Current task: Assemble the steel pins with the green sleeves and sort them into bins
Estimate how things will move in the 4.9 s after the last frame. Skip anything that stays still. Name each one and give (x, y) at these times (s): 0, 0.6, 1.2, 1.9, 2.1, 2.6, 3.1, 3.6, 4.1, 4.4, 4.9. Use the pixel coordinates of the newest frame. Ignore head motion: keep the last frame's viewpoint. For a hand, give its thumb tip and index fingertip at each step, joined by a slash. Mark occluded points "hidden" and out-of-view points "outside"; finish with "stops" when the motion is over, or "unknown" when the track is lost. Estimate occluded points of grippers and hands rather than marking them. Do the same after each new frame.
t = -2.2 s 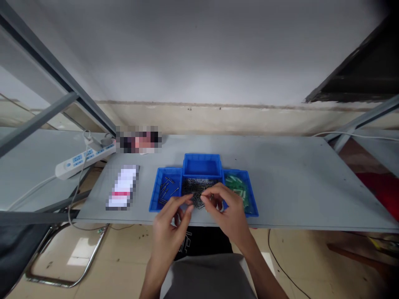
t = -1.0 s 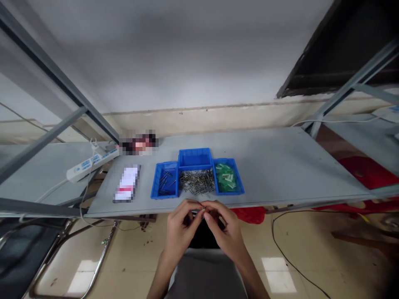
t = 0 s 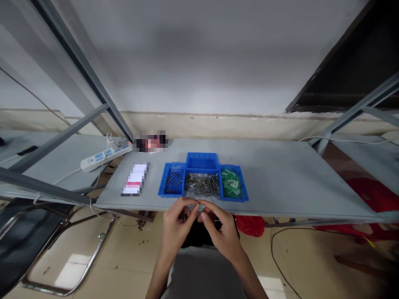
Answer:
steel pin: (199, 204) (199, 200) (174, 171) hidden hidden hidden hidden hidden hidden hidden hidden
steel pin: hidden hidden hidden hidden (190, 176) (201, 192) (201, 189) (204, 183) (175, 172) (174, 172) hidden
left hand: (197, 206)/(198, 206) (198, 203)/(199, 202) (173, 180)/(172, 175) (177, 180)/(180, 178) (183, 181)/(186, 178) (200, 195)/(204, 192) (200, 191)/(203, 190) (202, 185)/(205, 185) (175, 175)/(175, 173) (173, 175)/(174, 174) (181, 176)/(184, 177)
right hand: (203, 214)/(197, 203) (204, 209)/(198, 199) (211, 180)/(206, 179) (193, 179)/(192, 183) (195, 176)/(193, 178) (206, 192)/(204, 193) (206, 193)/(202, 187) (208, 187)/(204, 181) (204, 180)/(200, 179) (199, 180)/(196, 179) (197, 178)/(195, 181)

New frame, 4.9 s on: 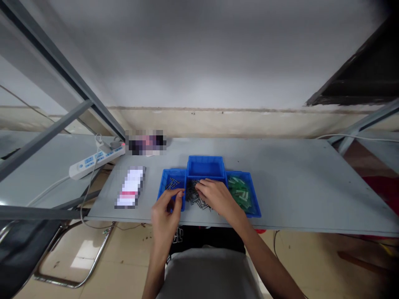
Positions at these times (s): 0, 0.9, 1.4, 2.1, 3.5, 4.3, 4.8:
left hand: (181, 194)/(185, 193) (210, 210)/(213, 211) (207, 212)/(210, 214) (212, 211)/(213, 214) (185, 202)/(189, 199) (208, 212)/(213, 212) (206, 216)/(208, 217)
right hand: (199, 190)/(197, 193) (215, 212)/(214, 210) (210, 213)/(209, 213) (213, 211)/(212, 211) (205, 197)/(204, 200) (215, 213)/(210, 211) (213, 217)/(207, 211)

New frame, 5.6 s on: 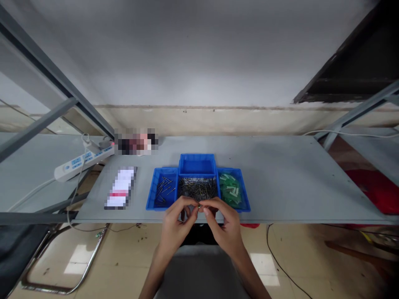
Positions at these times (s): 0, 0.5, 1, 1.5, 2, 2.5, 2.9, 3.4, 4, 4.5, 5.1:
steel pin: hidden hidden hidden hidden hidden hidden hidden (199, 192) (199, 204) stops
left hand: (196, 207)/(198, 209) (197, 205)/(200, 205) (199, 206)/(201, 206) (192, 207)/(193, 206) (150, 193)/(151, 189) (153, 192)/(151, 186) (154, 192)/(152, 186) (146, 196)/(146, 191) (196, 208)/(198, 210) (195, 206)/(198, 205) (195, 206)/(198, 206)
right hand: (205, 209)/(199, 205) (205, 208)/(200, 205) (207, 209)/(201, 206) (209, 209)/(203, 205) (196, 195)/(196, 198) (196, 192)/(195, 193) (196, 191)/(195, 194) (202, 192)/(200, 195) (202, 206)/(200, 207) stops

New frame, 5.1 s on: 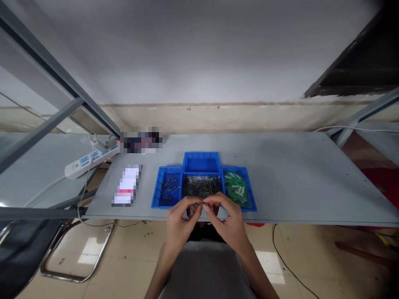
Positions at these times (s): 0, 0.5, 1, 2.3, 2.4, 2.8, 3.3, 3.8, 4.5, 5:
steel pin: (203, 203) (202, 201) (174, 191) hidden hidden hidden hidden hidden hidden hidden
steel pin: hidden hidden hidden (192, 195) (196, 198) (200, 204) (201, 200) (169, 191) hidden hidden
left hand: (199, 205)/(203, 204) (197, 204)/(201, 202) (173, 194)/(174, 192) (192, 201)/(193, 193) (196, 202)/(198, 196) (200, 206)/(200, 200) (199, 202)/(201, 202) (169, 195)/(170, 192) stops
right hand: (206, 205)/(203, 204) (211, 203)/(207, 203) (217, 198)/(211, 197) (196, 196)/(195, 196) (200, 198)/(198, 199) (201, 206)/(199, 207) (215, 202)/(209, 203) (217, 191)/(212, 190) (204, 189)/(200, 192) (205, 188)/(200, 191)

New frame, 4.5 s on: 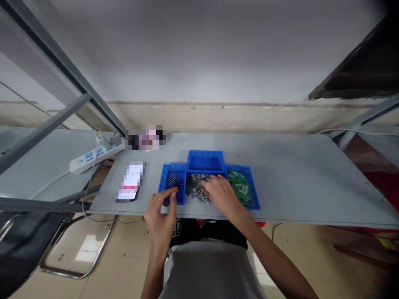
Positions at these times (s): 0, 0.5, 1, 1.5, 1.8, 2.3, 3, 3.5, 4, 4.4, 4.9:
steel pin: hidden hidden (201, 194) (202, 199) (205, 201) (210, 201) (203, 200) hidden hidden hidden hidden
left hand: (174, 194)/(178, 190) (173, 194)/(176, 190) (200, 197)/(202, 195) (200, 201)/(200, 201) (203, 204)/(204, 204) (207, 206)/(209, 206) (201, 203)/(203, 203) (162, 190)/(161, 184) (178, 194)/(179, 189) (186, 195)/(189, 190) (217, 210)/(219, 210)
right hand: (208, 187)/(204, 190) (209, 186)/(204, 189) (205, 197)/(204, 198) (205, 203)/(204, 205) (207, 203)/(204, 206) (217, 206)/(212, 201) (223, 201)/(219, 198) (213, 186)/(213, 189) (212, 188)/(211, 191) (212, 186)/(210, 190) (222, 212)/(219, 213)

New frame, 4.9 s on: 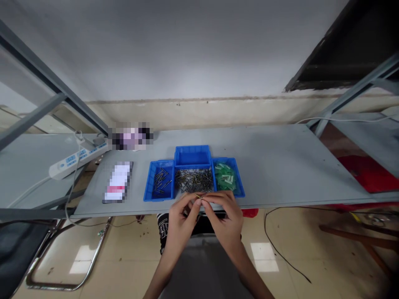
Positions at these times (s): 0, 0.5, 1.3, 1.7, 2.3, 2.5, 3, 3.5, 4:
steel pin: (200, 197) (193, 195) (185, 190) (202, 193) (198, 194) (194, 193) (164, 185) hidden hidden
left hand: (201, 200)/(204, 200) (191, 197)/(192, 195) (182, 193)/(183, 194) (201, 195)/(201, 194) (197, 197)/(196, 196) (192, 196)/(192, 195) (163, 190)/(163, 188) (156, 185)/(159, 184) (153, 191)/(157, 190)
right hand: (206, 201)/(203, 202) (195, 198)/(189, 198) (190, 191)/(183, 192) (205, 199)/(201, 191) (203, 199)/(196, 193) (200, 196)/(193, 191) (204, 191)/(196, 187) (190, 186)/(185, 183) (183, 182)/(181, 181)

